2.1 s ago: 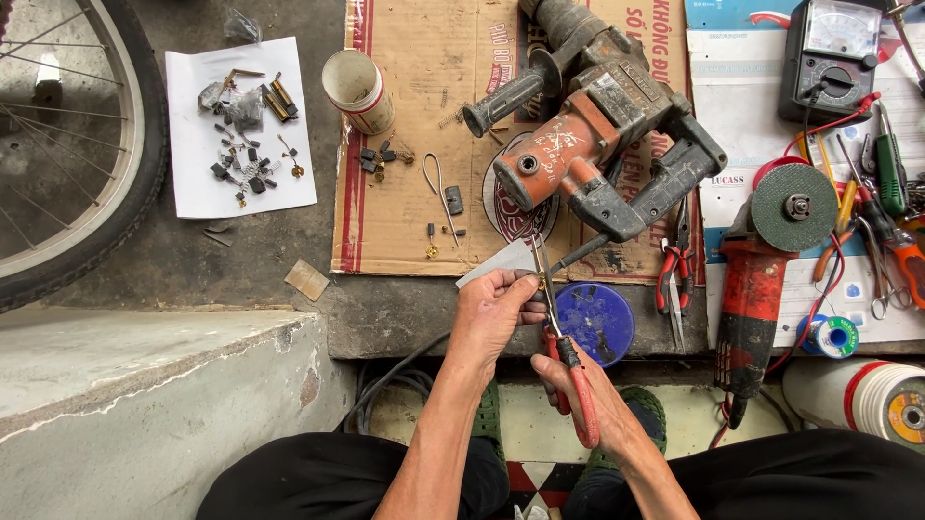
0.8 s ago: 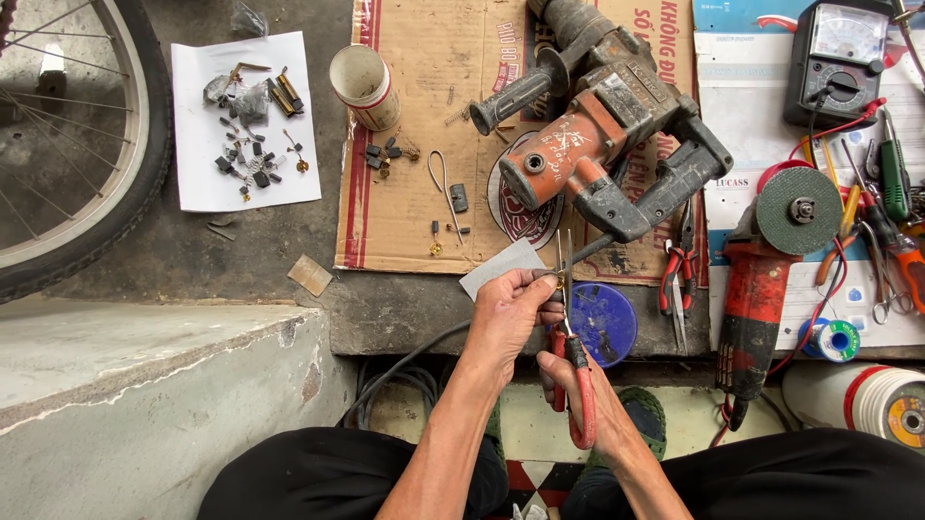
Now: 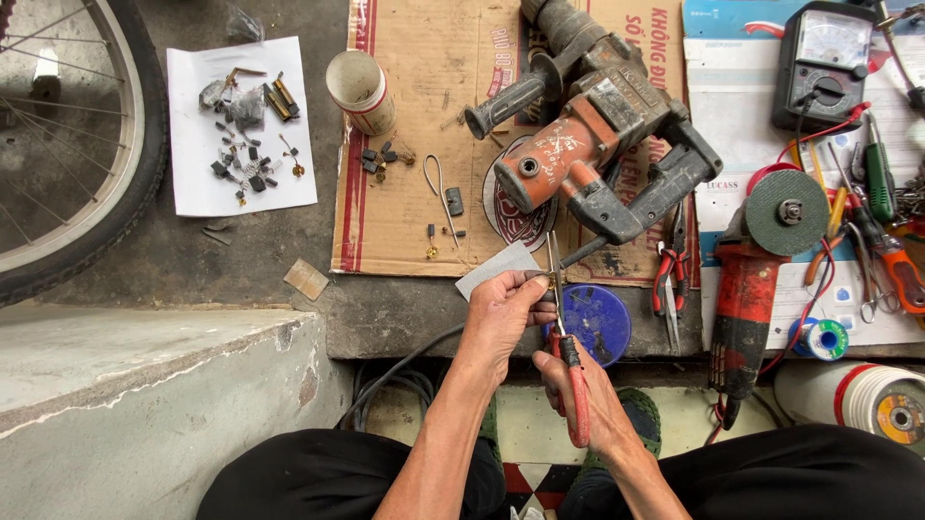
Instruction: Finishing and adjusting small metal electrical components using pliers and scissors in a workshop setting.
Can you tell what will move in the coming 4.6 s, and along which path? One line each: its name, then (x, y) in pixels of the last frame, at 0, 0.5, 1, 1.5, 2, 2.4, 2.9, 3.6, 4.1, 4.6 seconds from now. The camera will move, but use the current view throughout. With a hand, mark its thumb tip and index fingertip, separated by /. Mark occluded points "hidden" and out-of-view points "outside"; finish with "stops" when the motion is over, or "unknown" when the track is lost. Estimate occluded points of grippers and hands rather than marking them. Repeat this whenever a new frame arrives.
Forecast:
red-handled scissors: (562, 334) (562, 335) (561, 337) (703, 286) (658, 284) (657, 284) (652, 295) (659, 320) (652, 321) (596, 388)
carbon brush with brass cap: (545, 276) (555, 287) (568, 301) (584, 318) (567, 312) (569, 320) (560, 328) (560, 346) stops

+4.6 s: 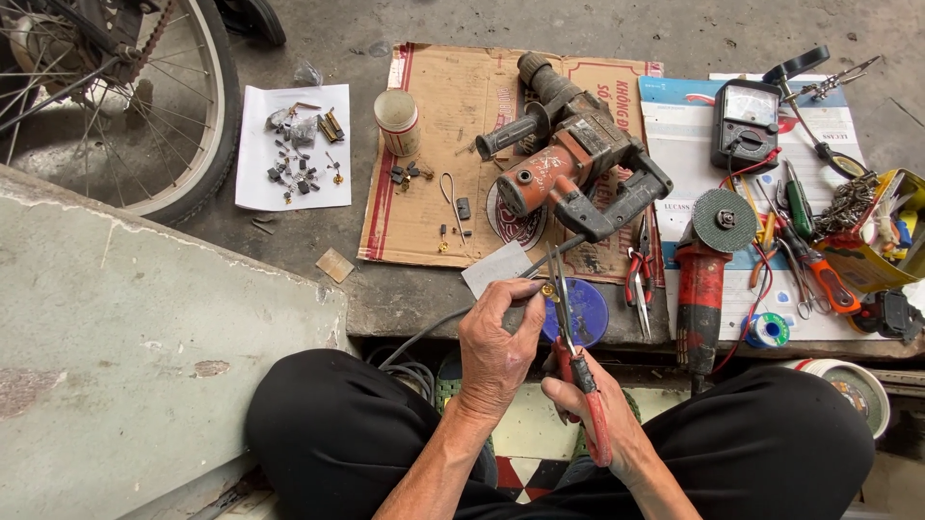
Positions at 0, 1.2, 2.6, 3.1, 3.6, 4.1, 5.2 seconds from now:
red-handled scissors: (569, 350) (589, 286) (581, 366) (585, 376) (589, 373) stops
carbon brush with brass cap: (542, 290) (543, 279) (540, 292) (555, 308) (563, 315) stops
left hand: (542, 303)/(537, 290) (539, 279)/(537, 281) (544, 304)/(543, 296) (551, 319)/(550, 303) (556, 327)/(559, 312) stops
right hand: (547, 381)/(544, 359) (576, 310)/(596, 317) (563, 382)/(563, 397) (576, 391)/(568, 409) (580, 392)/(562, 402) (575, 389)/(576, 408) (575, 394)/(582, 415)

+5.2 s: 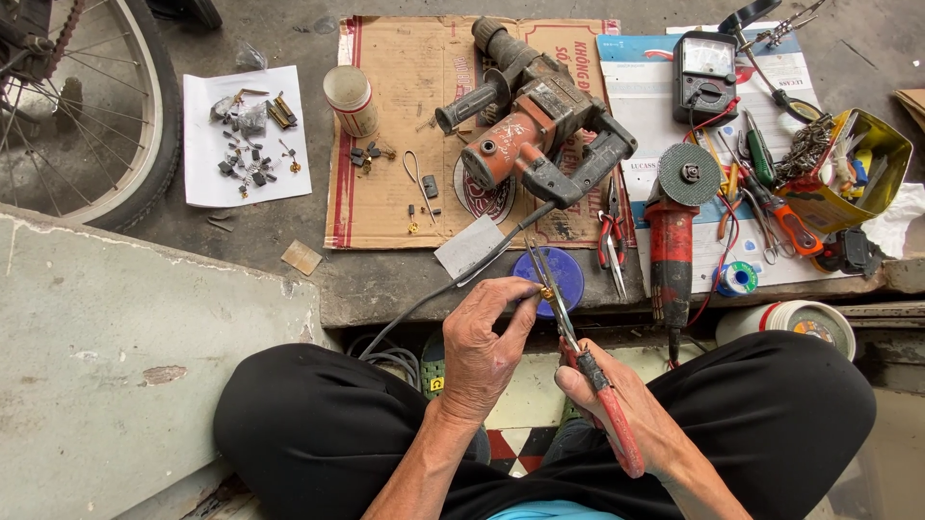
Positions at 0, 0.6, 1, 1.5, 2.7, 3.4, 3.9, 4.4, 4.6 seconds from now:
red-handled scissors: (577, 352) (573, 351) (571, 351) (575, 347) (578, 350) (568, 341) (557, 328) stops
carbon brush with brass cap: (542, 292) (538, 293) (540, 292) (541, 290) hidden (525, 275) stops
left hand: (537, 305)/(536, 289) (534, 306)/(531, 289) (534, 305)/(534, 287) (539, 304)/(536, 286) (513, 309)/(523, 312) (513, 278)/(516, 280) (520, 272)/(524, 275) (517, 278)/(521, 282) (521, 280)/(523, 286)
right hand: (560, 370)/(569, 389) (558, 370)/(570, 390) (564, 366)/(550, 387) (582, 354)/(538, 382) (569, 406)/(581, 343) (556, 369)/(560, 365) (560, 350)/(536, 351) (559, 356)/(545, 353) (558, 359)/(547, 347)

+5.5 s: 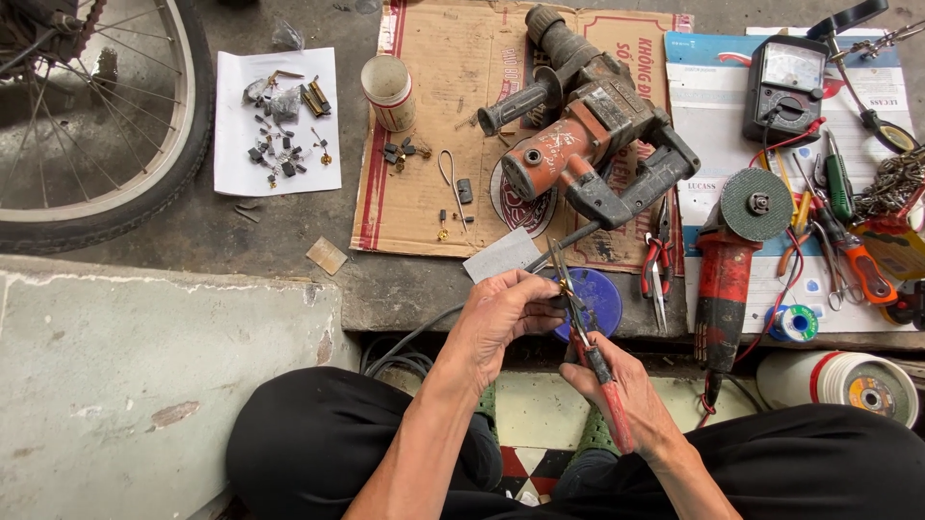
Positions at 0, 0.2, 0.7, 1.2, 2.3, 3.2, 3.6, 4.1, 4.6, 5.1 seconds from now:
red-handled scissors: (585, 344) (583, 337) (598, 320) (712, 311) (705, 347) (651, 350) (579, 399) stops
carbon brush with brass cap: (562, 289) (558, 281) (550, 270) (591, 315) (589, 363) (575, 353) (560, 335) stops
left hand: (549, 289)/(552, 293) (545, 280)/(547, 284) (537, 271)/(543, 269) (580, 325)/(579, 305) (577, 395)/(569, 356) (562, 361)/(564, 356) (550, 342)/(549, 335) stops
right hand: (562, 369)/(573, 374) (563, 362)/(570, 364) (575, 340)/(574, 341) (642, 343)/(637, 308) (619, 379)/(636, 343) (581, 384)/(597, 363) (559, 422)/(553, 415) (565, 410)/(552, 408) (566, 409)/(556, 429) (566, 409)/(558, 430)

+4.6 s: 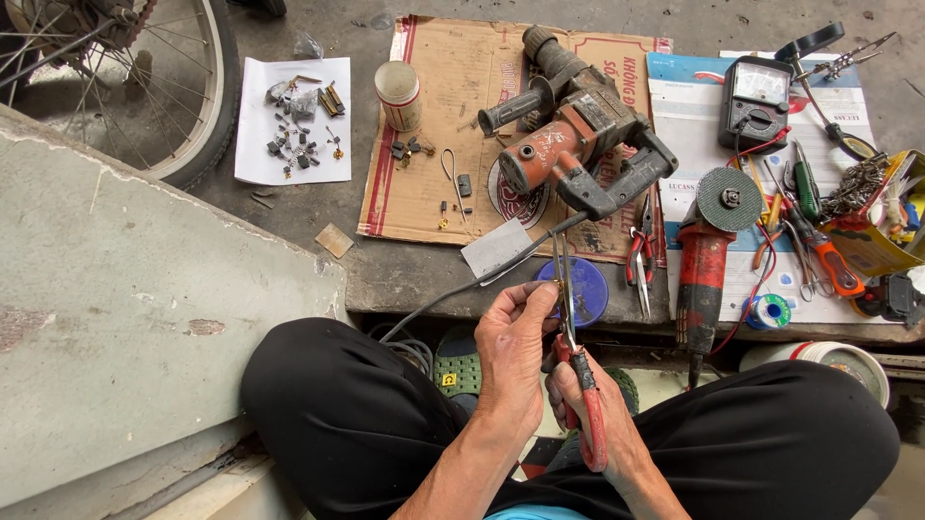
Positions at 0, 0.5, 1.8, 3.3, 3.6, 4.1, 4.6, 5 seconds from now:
red-handled scissors: (572, 350) (572, 349) (597, 341) (545, 272) (539, 271) (626, 272) (590, 272) (591, 266)
carbon brush with brass cap: (558, 287) (557, 289) (561, 279) (497, 238) (495, 239) (532, 257) (541, 264) (538, 249)
left hand: (551, 294)/(550, 291) (551, 293)/(550, 291) (558, 290)/(557, 277) (506, 247)/(502, 244) (500, 242)/(494, 239) (528, 262)/(524, 246) (534, 263)/(524, 244) (532, 249)/(524, 232)
right hand: (560, 362)/(551, 386) (560, 360)/(553, 387) (585, 357)/(570, 372) (525, 307)/(555, 303) (519, 297)/(545, 305) (575, 295)/(590, 317) (571, 302)/(590, 316) (631, 246)/(659, 245)

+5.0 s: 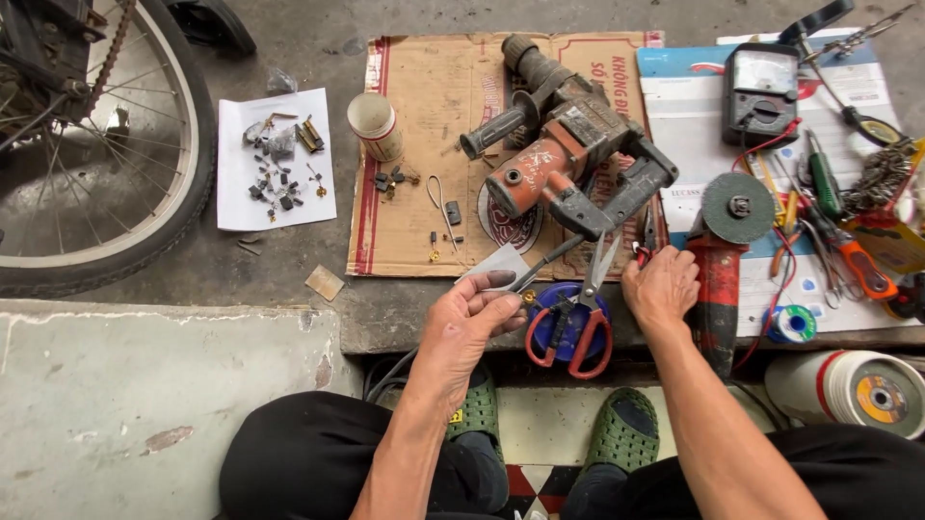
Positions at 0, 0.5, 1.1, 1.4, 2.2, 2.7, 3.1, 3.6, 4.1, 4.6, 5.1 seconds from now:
carbon brush with brass cap: (525, 298) (537, 312) (556, 357) (550, 370) (544, 386) (524, 374) (521, 368) (518, 325) (504, 323) (507, 300) (507, 303)
red-handled needle-nose pliers: (646, 248) (676, 290) (595, 408) (603, 415) (592, 438) (619, 468) (587, 436) (579, 366) (552, 375) (543, 330) (546, 335)
left hand: (517, 301)/(509, 277) (528, 313)/(525, 277) (549, 376)/(562, 321) (535, 365)/(546, 321) (540, 411)/(544, 378) (522, 394)/(528, 364) (520, 389)/(516, 364) (514, 346)/(511, 321) (504, 342)/(496, 320) (509, 314)/(504, 296) (509, 317)/(508, 298)
right hand: (632, 263)/(664, 259) (654, 277)/(659, 268) (551, 372)/(570, 353) (556, 375)/(578, 357) (561, 389)/(566, 361) (598, 427)/(587, 433) (571, 435)/(567, 411) (564, 400)/(564, 368) (542, 430)/(549, 393) (541, 397)/(543, 364) (543, 390)/(542, 365)

